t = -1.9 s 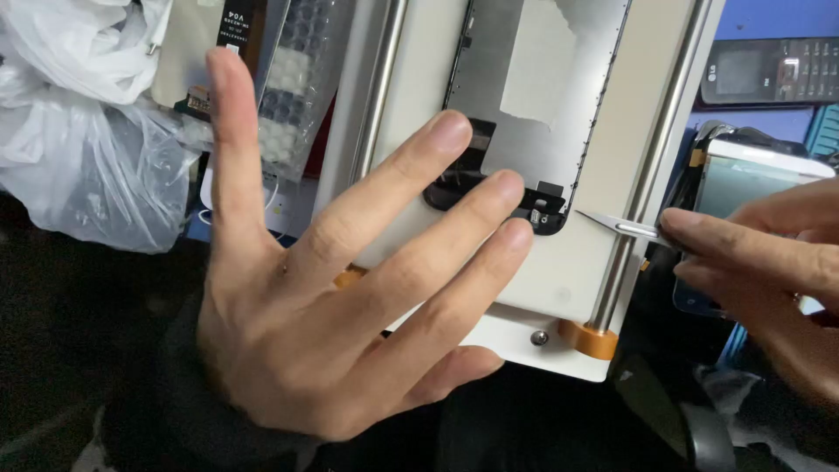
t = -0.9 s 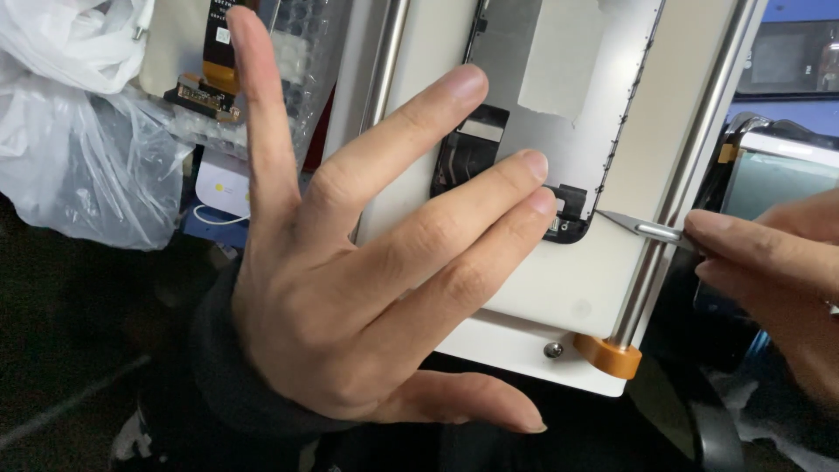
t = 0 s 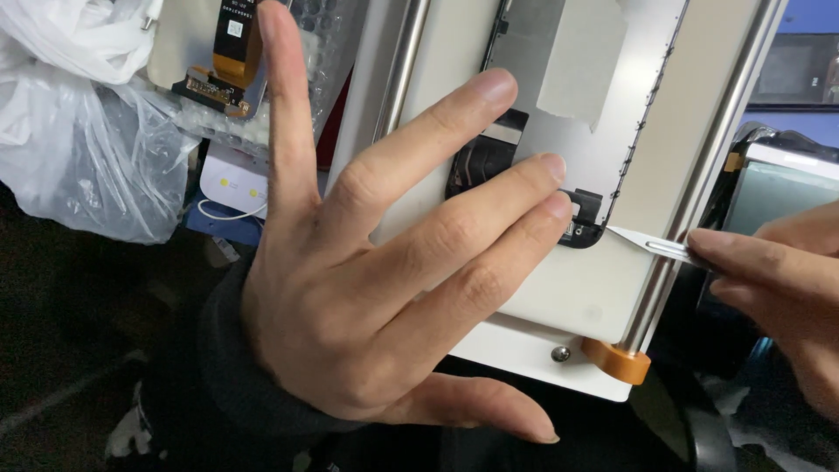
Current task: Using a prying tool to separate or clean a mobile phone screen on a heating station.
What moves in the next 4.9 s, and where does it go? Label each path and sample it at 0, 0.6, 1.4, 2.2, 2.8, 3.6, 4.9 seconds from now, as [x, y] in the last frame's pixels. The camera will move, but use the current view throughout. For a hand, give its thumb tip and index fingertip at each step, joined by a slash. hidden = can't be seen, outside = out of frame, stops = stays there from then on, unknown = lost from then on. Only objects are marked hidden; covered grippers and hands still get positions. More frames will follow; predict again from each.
metal scalpel: [676, 250] [680, 251] [682, 250] [676, 253] [684, 248] [680, 248] [670, 270]
left hand: [584, 470]/[549, 214] outside/[550, 219] [562, 471]/[548, 211] [576, 469]/[544, 212] outside/[551, 212] outside/[548, 214] [567, 471]/[540, 213]
right hand: [733, 276]/[696, 243] [744, 264]/[701, 245] [727, 272]/[698, 241] [721, 275]/[721, 283] [723, 274]/[696, 246] [727, 272]/[697, 245] [711, 281]/[697, 284]

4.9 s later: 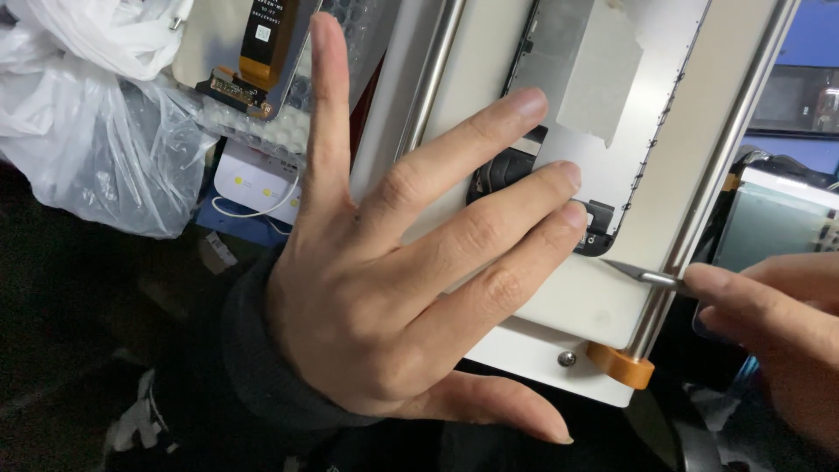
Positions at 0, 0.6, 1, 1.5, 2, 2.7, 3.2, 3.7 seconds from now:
metal scalpel: [670, 282] [678, 268] [677, 266] [685, 271] [679, 269] [657, 272] [642, 278] [652, 277]
left hand: [582, 466]/[559, 217] outside/[564, 219] [568, 471]/[562, 221] outside/[565, 217] outside/[560, 220] outside/[557, 221] outside/[562, 216] [568, 418]/[534, 221]
right hand: [710, 294]/[696, 297] [708, 291]/[682, 269] [718, 294]/[687, 258] [708, 292]/[726, 298] [700, 295]/[702, 253] [678, 307]/[659, 260] [675, 311]/[674, 282] [660, 349]/[644, 303]

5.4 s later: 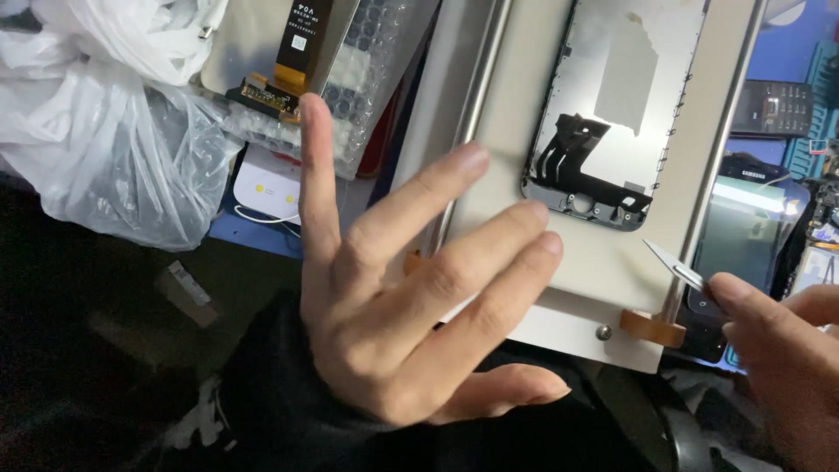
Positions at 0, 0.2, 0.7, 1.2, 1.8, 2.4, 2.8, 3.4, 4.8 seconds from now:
metal scalpel: [696, 281] [676, 264] [649, 257] [637, 257] [646, 245] [638, 251] [633, 265] [635, 265] [640, 262]
left hand: [601, 395]/[543, 246] [634, 353]/[562, 241] [641, 344]/[584, 258] [667, 355]/[599, 264] [689, 352]/[591, 273] [700, 369]/[587, 281] [712, 375]/[587, 285] [713, 386]/[589, 280] [697, 393]/[571, 281]
right hand: [729, 322]/[732, 284] [713, 318]/[705, 281] [676, 280]/[672, 277] [689, 274]/[690, 282] [679, 269]/[653, 244] [685, 270]/[644, 242] [683, 282]/[644, 261] [680, 280]/[642, 266] [682, 277]/[648, 262]

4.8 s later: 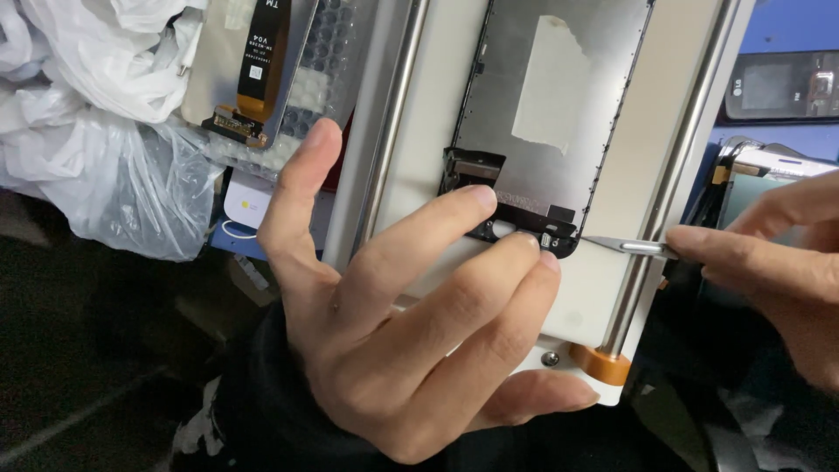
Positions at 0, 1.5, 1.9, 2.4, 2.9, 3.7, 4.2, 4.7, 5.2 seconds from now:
left hand: [632, 399]/[523, 277] [637, 405]/[523, 276] [633, 408]/[527, 280] [629, 411]/[523, 281] [632, 417]/[523, 284] [614, 388]/[507, 281] [613, 390]/[510, 282] [611, 394]/[514, 277] [618, 395]/[514, 278]
right hand: [704, 264]/[664, 248] [695, 257]/[697, 258] [704, 258]/[659, 238] [691, 245]/[701, 257] [677, 235]/[703, 246] [703, 263]/[695, 262] [700, 250]/[681, 259] [707, 262]/[670, 256] [705, 275]/[669, 264]

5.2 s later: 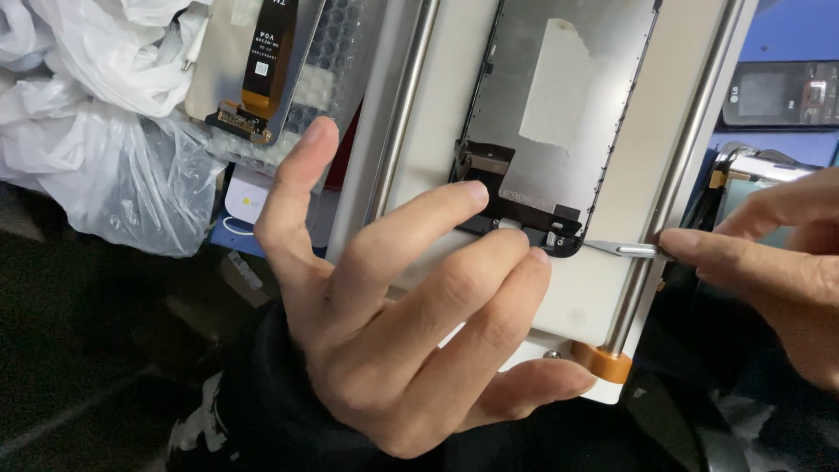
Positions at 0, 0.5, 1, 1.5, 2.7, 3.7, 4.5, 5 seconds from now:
metal scalpel: [650, 252] [669, 238] [671, 242] [675, 247] [652, 248] [644, 261] [654, 255] [649, 250]
right hand: [700, 272]/[666, 261] [688, 226]/[737, 250] [698, 247]/[709, 254] [703, 247]/[718, 251] [697, 256]/[656, 238] [675, 278]/[640, 245] [693, 286]/[664, 257] [696, 270]/[657, 253]

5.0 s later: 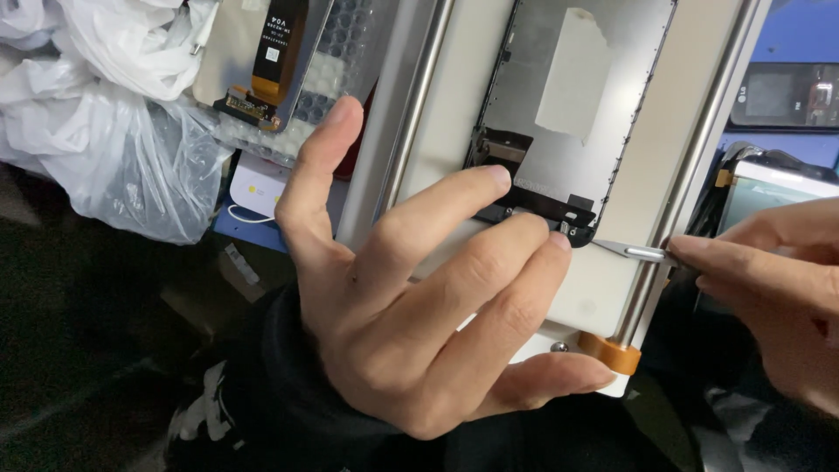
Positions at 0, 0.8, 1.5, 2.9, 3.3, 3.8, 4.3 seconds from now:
left hand: [654, 376]/[542, 252] [651, 409]/[536, 265] [652, 415]/[535, 263] [649, 415]/[530, 272] [650, 416]/[529, 271] [640, 423]/[535, 273] [645, 418]/[519, 276]
right hand: [704, 277]/[666, 259] [700, 284]/[666, 266] [712, 267]/[677, 248] [705, 271]/[671, 249] [715, 268]/[670, 248] [709, 260]/[668, 242] [726, 265]/[689, 253]

